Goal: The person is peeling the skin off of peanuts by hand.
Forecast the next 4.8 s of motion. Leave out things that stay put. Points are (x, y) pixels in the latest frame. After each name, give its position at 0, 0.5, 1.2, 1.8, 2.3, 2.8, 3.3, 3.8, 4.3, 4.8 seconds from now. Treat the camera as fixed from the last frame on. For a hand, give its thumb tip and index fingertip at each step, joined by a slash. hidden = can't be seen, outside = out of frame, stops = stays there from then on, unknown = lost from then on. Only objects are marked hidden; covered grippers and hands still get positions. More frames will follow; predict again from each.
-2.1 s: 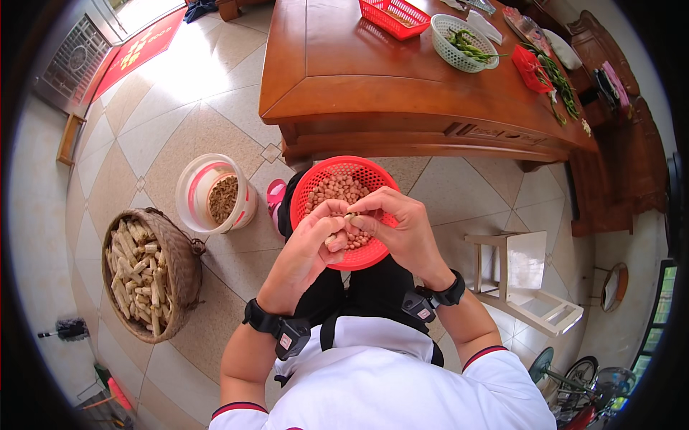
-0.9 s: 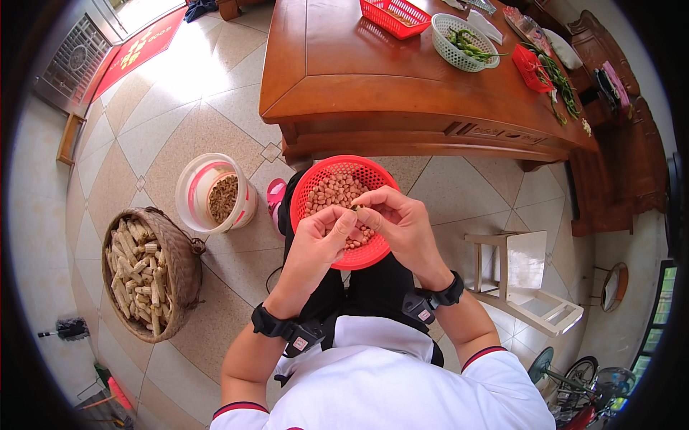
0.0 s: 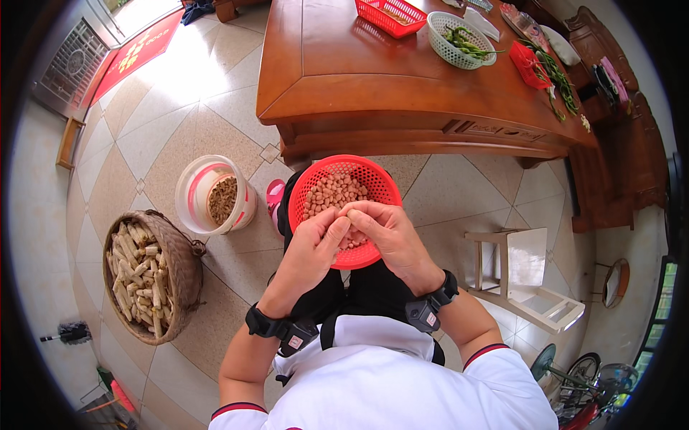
peanut pod: (347, 214) (348, 216) (333, 206) hidden hidden hidden hidden hidden hidden hidden
left hand: (347, 215)/(353, 221) (344, 215)/(352, 218) (322, 204)/(341, 204) (333, 209)/(354, 213) (340, 209)/(349, 220) (339, 203)/(341, 221) (335, 208)/(338, 214) (336, 204)/(342, 205) (337, 208)/(343, 214) (348, 217)/(348, 219)
right hand: (356, 209)/(339, 213) (366, 195)/(353, 198) (336, 247)/(335, 222) (355, 221)/(353, 202) (353, 224)/(354, 215) (350, 217)/(347, 208) (349, 216)/(350, 201) (351, 214)/(354, 197) (354, 215)/(349, 204) (351, 217)/(359, 214)

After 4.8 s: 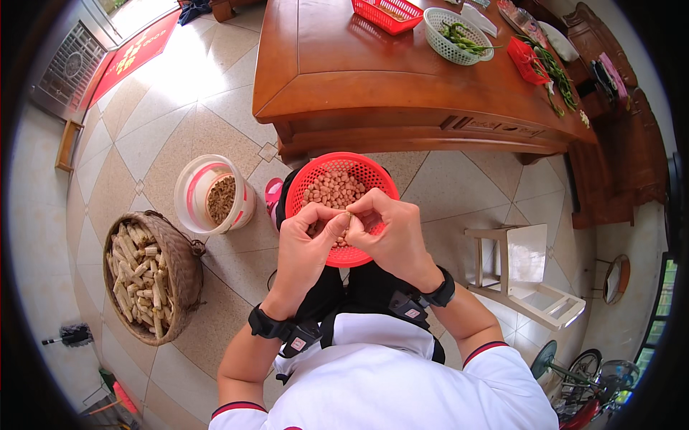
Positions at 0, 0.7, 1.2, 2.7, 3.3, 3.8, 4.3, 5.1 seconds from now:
left hand: (346, 214)/(346, 217) (344, 212)/(346, 217) (332, 203)/(340, 210) (338, 208)/(344, 216) (327, 200)/(345, 220) (337, 206)/(355, 217) (310, 193)/(338, 195) (309, 199)/(323, 196)
right hand: (349, 215)/(357, 211) (351, 209)/(354, 204) (360, 199)/(354, 198) (351, 205)/(344, 204) (350, 209)/(346, 203) (354, 209)/(348, 201) (333, 232)/(331, 215) (349, 219)/(352, 211)

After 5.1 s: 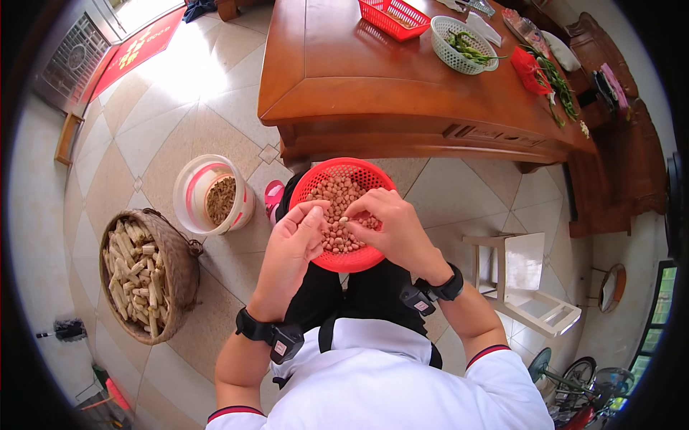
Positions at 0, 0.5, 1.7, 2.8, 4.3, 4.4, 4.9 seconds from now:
peanut pod: (343, 220) (349, 216) (351, 209) hidden hidden hidden hidden
left hand: (313, 203)/(327, 201) (335, 212)/(350, 225) (333, 211)/(342, 213) (308, 201)/(322, 215) (333, 211)/(340, 225) (334, 212)/(340, 224) (340, 214)/(340, 206)
right hand: (352, 225)/(355, 216) (349, 226)/(342, 202) (357, 211)/(347, 192) (344, 226)/(349, 219) (348, 225)/(335, 206) (348, 225)/(335, 207) (361, 203)/(354, 190)

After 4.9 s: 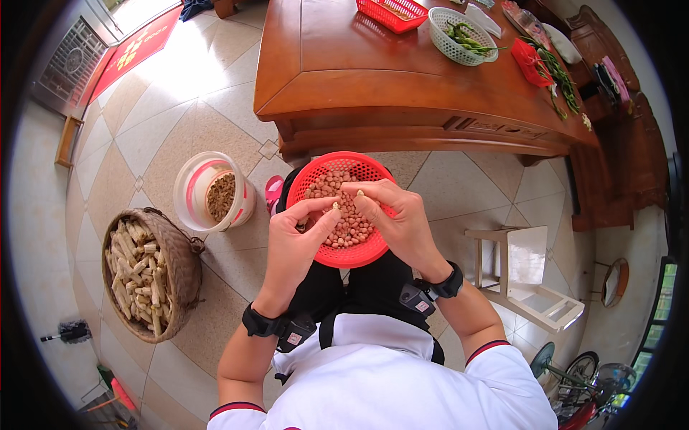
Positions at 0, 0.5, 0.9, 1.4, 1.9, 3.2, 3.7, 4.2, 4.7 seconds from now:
peanut pod: hidden hidden hidden hidden hidden hidden (329, 203) (333, 217) (335, 218)
handful of peanut shells: hidden (324, 236) (293, 235) (284, 228) (272, 226) (279, 225) hidden hidden hidden
left hand: (337, 210)/(337, 201) (316, 209)/(336, 210) (293, 207)/(302, 220) (281, 196)/(286, 214) (270, 194)/(275, 212) (276, 193)/(281, 210) (310, 205)/(322, 212) (326, 209)/(334, 226) (330, 214)/(338, 223)
right hand: (358, 198)/(351, 185) (336, 237)/(333, 208) (332, 217)/(334, 205) (345, 221)/(345, 216) (342, 218)/(345, 210) (312, 213)/(315, 202) (334, 209)/(342, 200) (341, 223)/(343, 209) (341, 229)/(337, 213)

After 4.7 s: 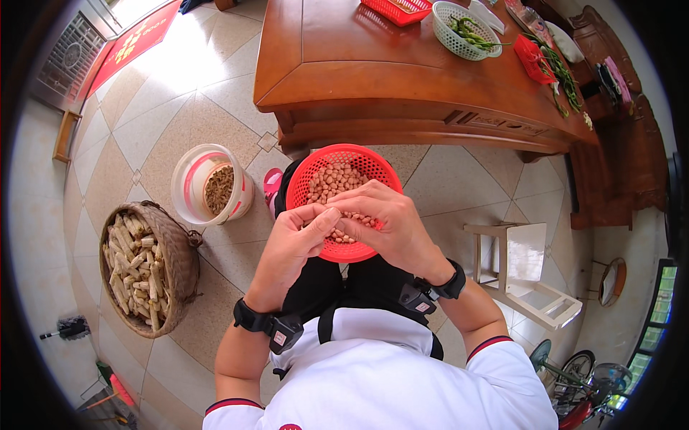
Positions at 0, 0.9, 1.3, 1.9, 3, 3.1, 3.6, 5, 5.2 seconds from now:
peanut pod: (336, 211) (344, 209) (354, 188) hidden hidden hidden hidden hidden hidden
handful of peanut shells: hidden hidden hidden (307, 226) (322, 231) (321, 230) hidden (312, 221) (313, 219)
left hand: (330, 207)/(339, 216) (332, 208)/(340, 211) (317, 200)/(325, 197) (305, 196)/(312, 206) (327, 199)/(337, 202) (323, 199)/(336, 203) (328, 200)/(335, 210) (311, 190)/(324, 187) (303, 188)/(316, 190)
right hand: (342, 222)/(338, 206) (352, 204)/(345, 193) (355, 199)/(354, 181) (353, 190)/(357, 187) (342, 209)/(333, 187) (341, 207)/(333, 189) (343, 211)/(335, 193) (349, 196)/(346, 176) (349, 187)/(349, 178)

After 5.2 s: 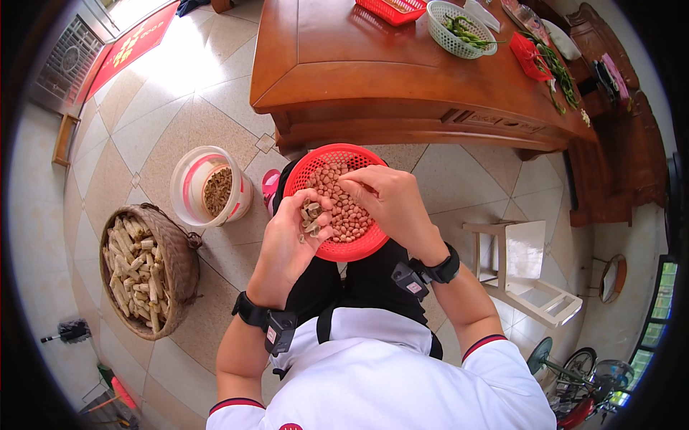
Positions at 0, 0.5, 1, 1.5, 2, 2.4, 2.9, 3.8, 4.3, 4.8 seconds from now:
peanut pod: hidden (330, 192) (334, 197) (337, 199) (336, 198) (339, 202) (335, 199) (337, 204) stops
left hand: (300, 188)/(313, 190) (296, 186)/(311, 193) (325, 193)/(333, 200) (327, 195)/(337, 204) (326, 195)/(335, 203) (335, 201)/(342, 211) (328, 196)/(342, 206) (330, 201)/(346, 213) (327, 198)/(345, 217) (335, 201)/(345, 219)
right hand: (346, 186)/(345, 177) (340, 192)/(341, 186) (344, 199)/(336, 189) (345, 198)/(336, 194) (345, 196)/(336, 192) (346, 204)/(345, 204) (344, 201)/(334, 194) (343, 204)/(340, 206) (346, 197)/(340, 202) (346, 197)/(338, 203)

